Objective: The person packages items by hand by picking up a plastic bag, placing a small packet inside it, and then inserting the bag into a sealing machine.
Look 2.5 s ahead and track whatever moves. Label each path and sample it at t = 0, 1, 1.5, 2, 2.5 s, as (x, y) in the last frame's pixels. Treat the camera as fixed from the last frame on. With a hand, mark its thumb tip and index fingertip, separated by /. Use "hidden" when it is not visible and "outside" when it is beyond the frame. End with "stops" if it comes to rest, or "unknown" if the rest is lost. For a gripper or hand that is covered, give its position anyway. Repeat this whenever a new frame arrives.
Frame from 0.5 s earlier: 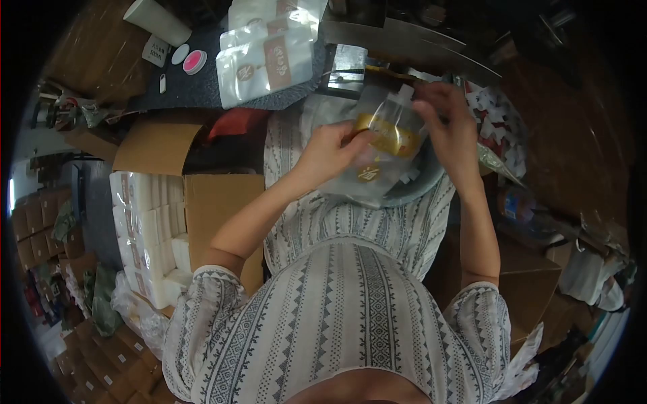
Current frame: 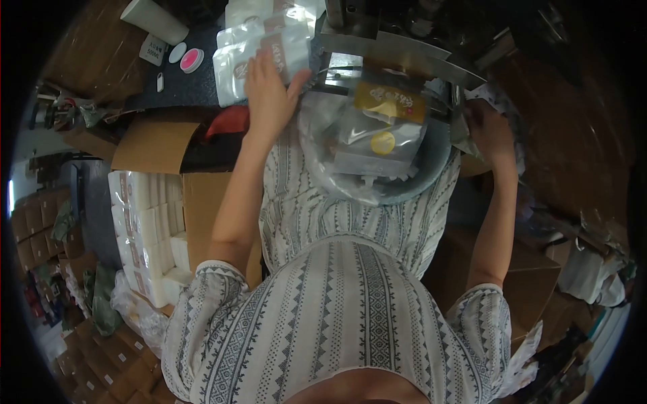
silver pouch with gold label: (384, 129) (441, 127) (463, 127) hidden hidden
silver pouch with gold label: (261, 69) (348, 132) (384, 133) (376, 130) hidden
silver pouch with gold label: (253, 35) (253, 35) (253, 35) (306, 110) (384, 135)
left hand: (303, 72)/(279, 53) (327, 137)/(329, 129) (377, 94)/(376, 100) (284, 120)/(287, 111) (384, 98)/(386, 105)
right hand: (471, 112)/(470, 105) (379, 119)/(375, 97) (467, 99)/(469, 88) (394, 108)/(387, 90) (443, 103)/(443, 87)

